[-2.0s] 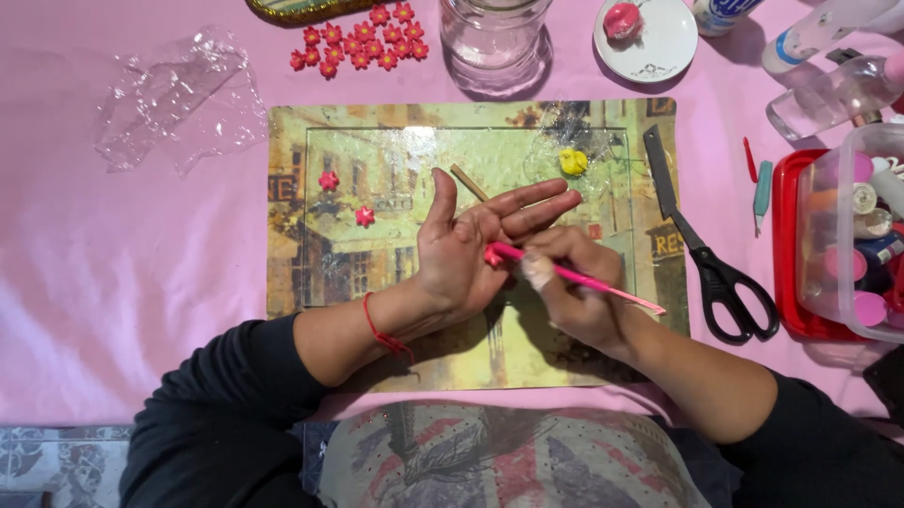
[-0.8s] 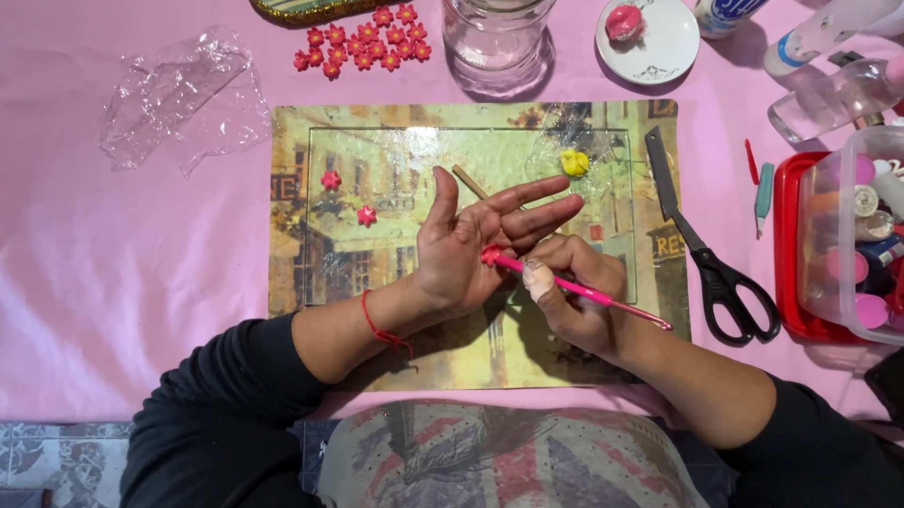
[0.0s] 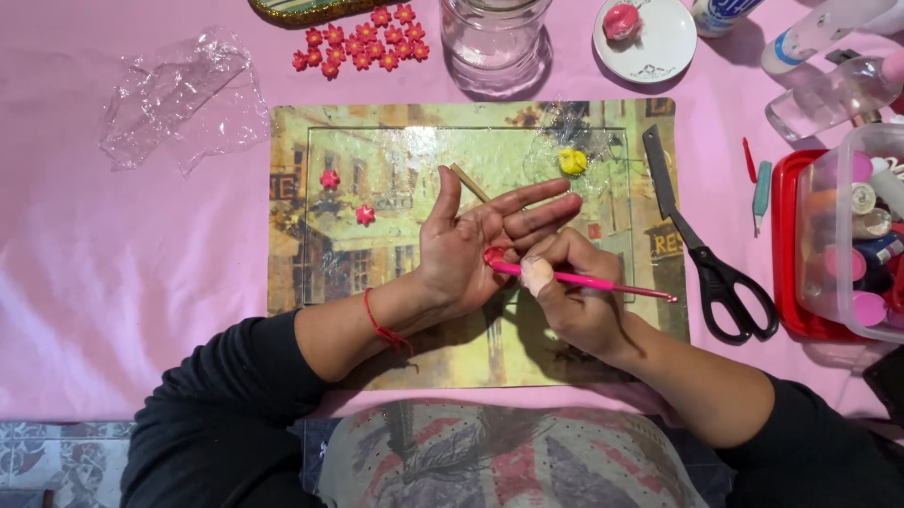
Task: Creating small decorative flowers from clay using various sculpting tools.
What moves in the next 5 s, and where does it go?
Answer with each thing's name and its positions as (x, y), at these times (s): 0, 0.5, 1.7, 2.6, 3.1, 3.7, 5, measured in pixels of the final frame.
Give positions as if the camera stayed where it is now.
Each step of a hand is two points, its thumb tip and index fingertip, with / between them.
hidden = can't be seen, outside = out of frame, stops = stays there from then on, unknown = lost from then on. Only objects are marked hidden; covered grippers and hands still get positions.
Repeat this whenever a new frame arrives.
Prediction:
pink crochet hook: (583, 281) (568, 260) (590, 285) (596, 243) (568, 295) (576, 290) (637, 298)
left hand: (439, 164)/(561, 185) (458, 181)/(571, 195) (438, 167)/(563, 189) (440, 180)/(560, 201) (444, 183)/(569, 193) (437, 178)/(562, 186) (436, 161)/(562, 178)
right hand: (531, 273)/(538, 275) (519, 262)/(516, 260) (535, 277)/(541, 274) (547, 228)/(550, 255) (520, 270)/(527, 276) (524, 265)/(528, 273) (586, 270)/(577, 264)

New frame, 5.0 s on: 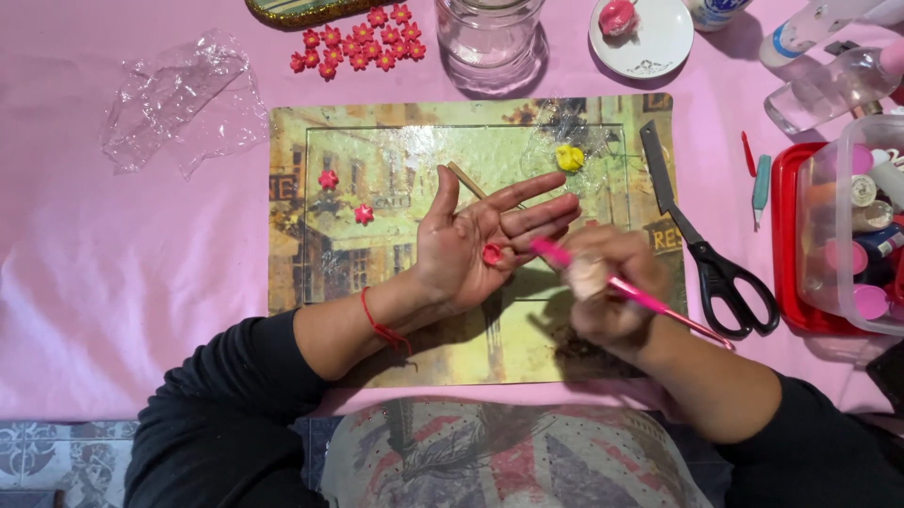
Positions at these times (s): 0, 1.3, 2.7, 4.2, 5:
pink crochet hook: (630, 294) (607, 195) stops
small red clay flower: (492, 254) hidden (472, 239) (485, 257) (500, 258)
long wooden stick: (470, 183) (470, 183) (548, 231) (588, 324) (519, 225)
left hand: (430, 160)/(556, 175) (501, 248)/(534, 184) (445, 159)/(530, 178) (455, 178)/(557, 200) (451, 164)/(555, 164)
right hand: (580, 267)/(572, 261) (605, 214)/(623, 209) (554, 251)/(549, 233) (507, 280)/(507, 267) (521, 253)/(513, 239)

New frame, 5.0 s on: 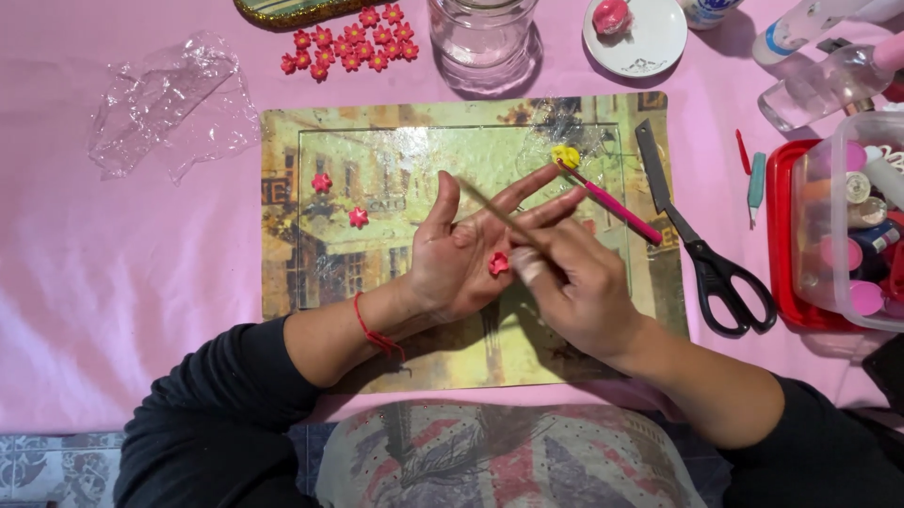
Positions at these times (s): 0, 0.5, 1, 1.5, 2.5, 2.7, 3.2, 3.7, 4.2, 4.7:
small red clay flower: (499, 262) (520, 241) (528, 224) (530, 224) (528, 216) (530, 213) (529, 216) (526, 212) (513, 209) (520, 222)
long wooden stick: (517, 229) (541, 206) (561, 175) (567, 160) (561, 162) (562, 162) (563, 159) (561, 160) (568, 153) (540, 198)
left hand: (447, 167)/(552, 166) (514, 197)/(530, 199) (526, 216)/(526, 207) (526, 214)/(525, 205) (525, 210)/(522, 200) (527, 212)/(524, 201) (529, 219)/(521, 198) (528, 212)/(524, 205) (519, 214)/(516, 198) (526, 226)/(522, 209)
right hand: (520, 257)/(511, 242) (534, 237)/(537, 231) (546, 222)/(544, 219) (547, 221)/(541, 223) (537, 222)/(541, 222) (535, 225)/(542, 226) (539, 212)/(543, 223) (537, 219)/(538, 222) (588, 184)/(575, 190) (546, 206)/(558, 199)

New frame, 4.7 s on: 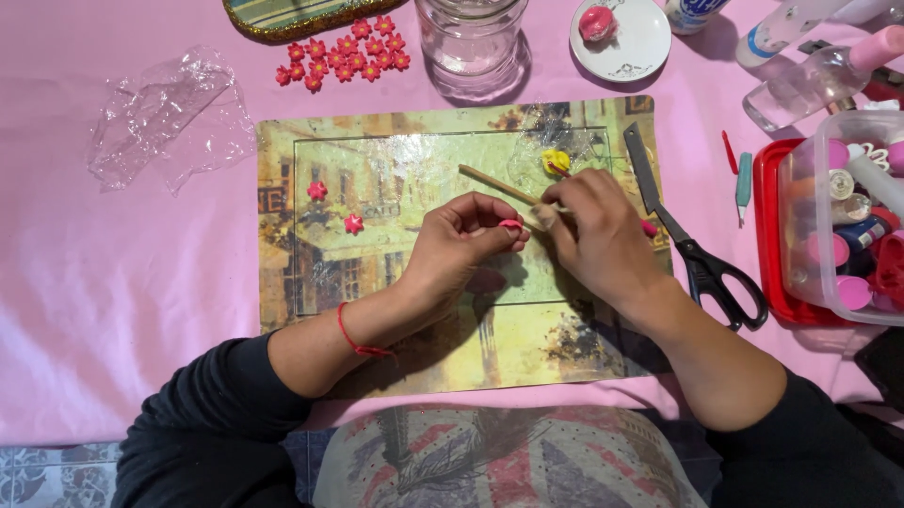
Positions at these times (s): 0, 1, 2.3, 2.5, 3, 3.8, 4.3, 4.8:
small red clay flower: (511, 224) (495, 209) (488, 208) (489, 211) (488, 216) (490, 220) (491, 224) (495, 227)
small cream-handled needle tool: (533, 223) (554, 224) (523, 221) (524, 215) (514, 227) stops
left hand: (518, 228)/(513, 212) (509, 216)/(498, 200) (494, 212)/(491, 200) (497, 217)/(494, 203) (492, 219)/(494, 207) (491, 221)/(495, 208) (487, 221)/(494, 213) (492, 228)/(495, 218)
right hand: (537, 209)/(548, 201) (568, 195)/(548, 215) (526, 224)/(516, 216) (527, 217)/(518, 212) (520, 225)/(509, 225) (514, 230)/(509, 224) (507, 235)/(510, 229) (516, 231)/(509, 222)

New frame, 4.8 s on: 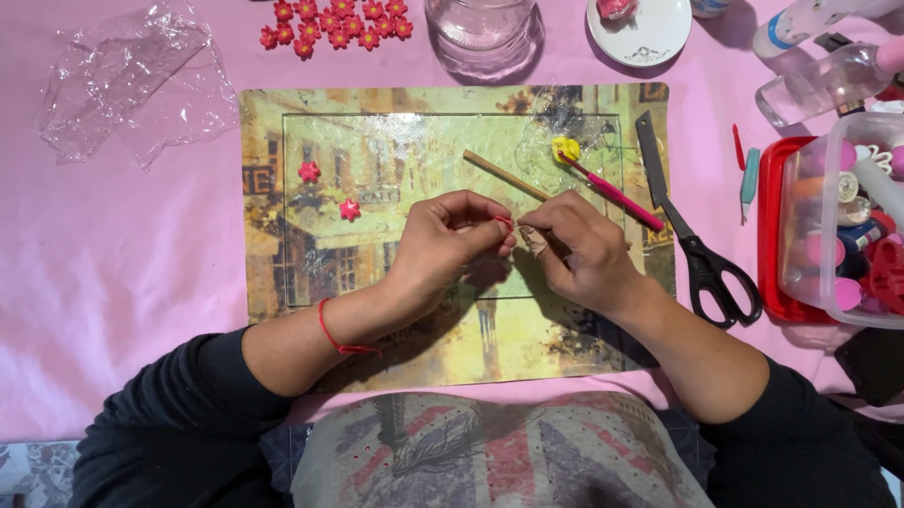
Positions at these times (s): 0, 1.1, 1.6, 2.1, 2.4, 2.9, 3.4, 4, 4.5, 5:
left hand: (503, 225)/(506, 215) (502, 229)/(511, 214) (503, 229)/(501, 216) (507, 233)/(508, 224) (502, 236)/(507, 227) (503, 240)/(505, 233) (503, 233)/(514, 223) (506, 239)/(509, 231) (505, 244)/(508, 238) (504, 238)/(512, 230)

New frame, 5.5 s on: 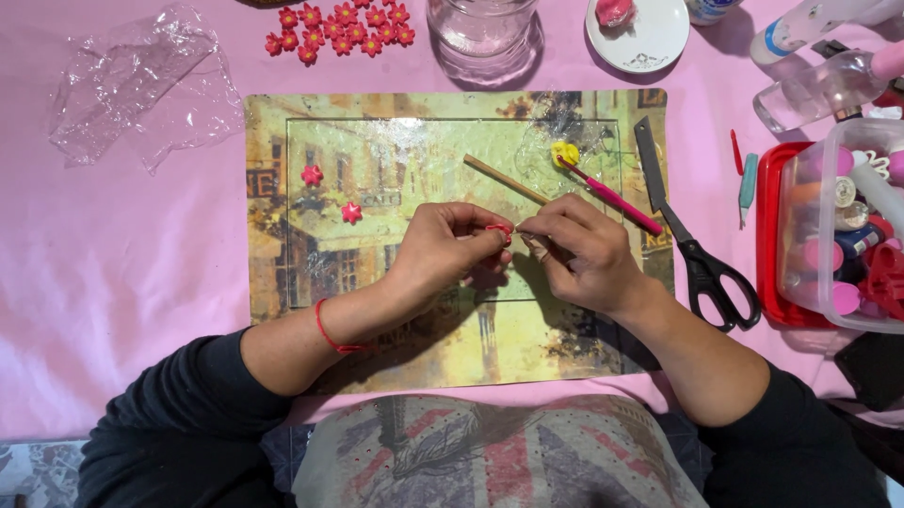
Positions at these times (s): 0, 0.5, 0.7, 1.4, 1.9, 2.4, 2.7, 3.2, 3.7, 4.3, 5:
small red clay flower: (501, 231) (503, 236) (503, 236) (505, 235) (499, 227) (498, 229) (498, 229) (500, 231) (500, 221) (498, 216) (499, 213)
small cream-handled needle tool: (525, 231) (524, 232) (524, 232) (528, 229) (525, 229) (522, 230) (522, 230) (523, 229) (543, 210) (526, 222) (534, 226)
left hand: (501, 238)/(508, 231) (501, 242)/(506, 237) (503, 243)/(508, 237) (501, 236)/(508, 228) (505, 239)/(507, 234) (504, 241)/(507, 236) (506, 240)/(507, 237) (504, 243)/(505, 239) (488, 203)/(506, 223) (502, 222)/(505, 215) (502, 219)/(506, 214)
right hand: (526, 230)/(522, 232) (528, 224)/(520, 230) (528, 224)/(518, 232) (531, 226)/(525, 228) (528, 226)/(521, 228) (523, 229)/(519, 228) (526, 228)/(520, 227) (526, 221)/(519, 228) (547, 206)/(543, 204) (521, 229)/(529, 216) (687, 159)/(691, 141)

